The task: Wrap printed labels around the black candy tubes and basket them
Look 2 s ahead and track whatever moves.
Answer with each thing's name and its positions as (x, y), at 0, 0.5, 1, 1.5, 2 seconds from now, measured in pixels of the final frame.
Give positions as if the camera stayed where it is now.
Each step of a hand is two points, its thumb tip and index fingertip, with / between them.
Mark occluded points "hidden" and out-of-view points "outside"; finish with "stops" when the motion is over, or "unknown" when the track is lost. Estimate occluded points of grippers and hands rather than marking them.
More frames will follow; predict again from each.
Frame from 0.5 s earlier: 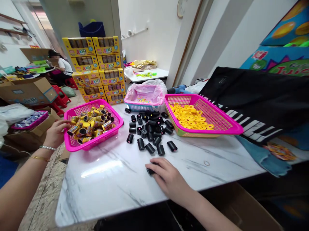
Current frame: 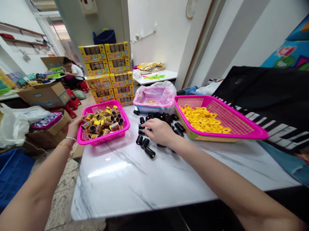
black candy tube with yellow dot: (150, 153) (150, 153) (150, 153) (127, 166) (135, 178)
right hand: (144, 131)/(142, 129) (127, 128)/(125, 125) (132, 120)/(130, 115) (132, 131)/(132, 126) (159, 171)/(155, 162)

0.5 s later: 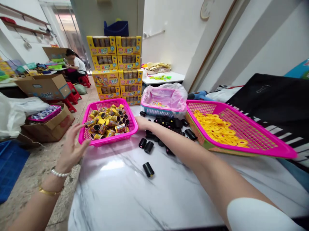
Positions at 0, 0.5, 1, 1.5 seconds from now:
black candy tube with yellow dot: (148, 169) (148, 169) (136, 178) (147, 197)
left hand: (84, 136)/(84, 127) (136, 186)/(137, 166) (136, 181)/(137, 171) (149, 195)/(145, 178)
right hand: (131, 130)/(129, 126) (138, 122)/(135, 117) (138, 135)/(138, 129) (171, 186)/(166, 175)

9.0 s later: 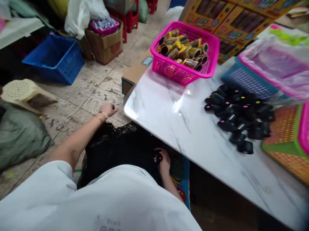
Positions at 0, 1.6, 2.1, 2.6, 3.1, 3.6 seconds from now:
black candy tube with yellow dot: (158, 158) (153, 149) (153, 151) (152, 155) (151, 159) (202, 124)
left hand: (116, 111)/(113, 109) (73, 107)/(73, 108) (104, 116)/(106, 114) (131, 114)/(136, 117) (108, 119)/(113, 116) (98, 75)/(94, 69)
right hand: (162, 149)/(157, 150) (153, 140)/(152, 143) (136, 132)/(141, 133) (137, 149)/(142, 151) (140, 158)/(146, 157) (193, 129)/(192, 120)

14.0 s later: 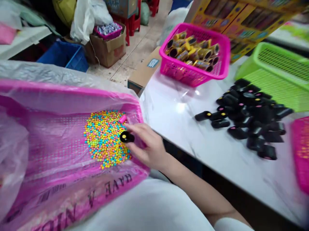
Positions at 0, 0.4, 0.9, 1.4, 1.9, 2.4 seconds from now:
black candy tube with yellow dot: (127, 137) (112, 133) (112, 133) (112, 132) (103, 141) (113, 141)
right hand: (129, 142)/(123, 126) (114, 139)/(107, 134) (114, 136)/(109, 128) (110, 137)/(109, 136) (105, 146)/(104, 138) (116, 144)/(109, 139)

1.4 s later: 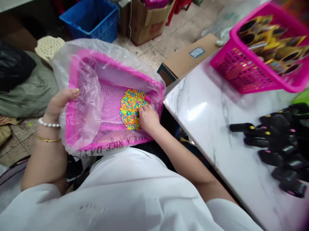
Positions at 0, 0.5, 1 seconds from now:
black candy tube with yellow dot: (143, 109) (142, 115) (146, 118)
right hand: (141, 114)/(139, 112) (143, 120)/(144, 112) (149, 122)/(143, 115)

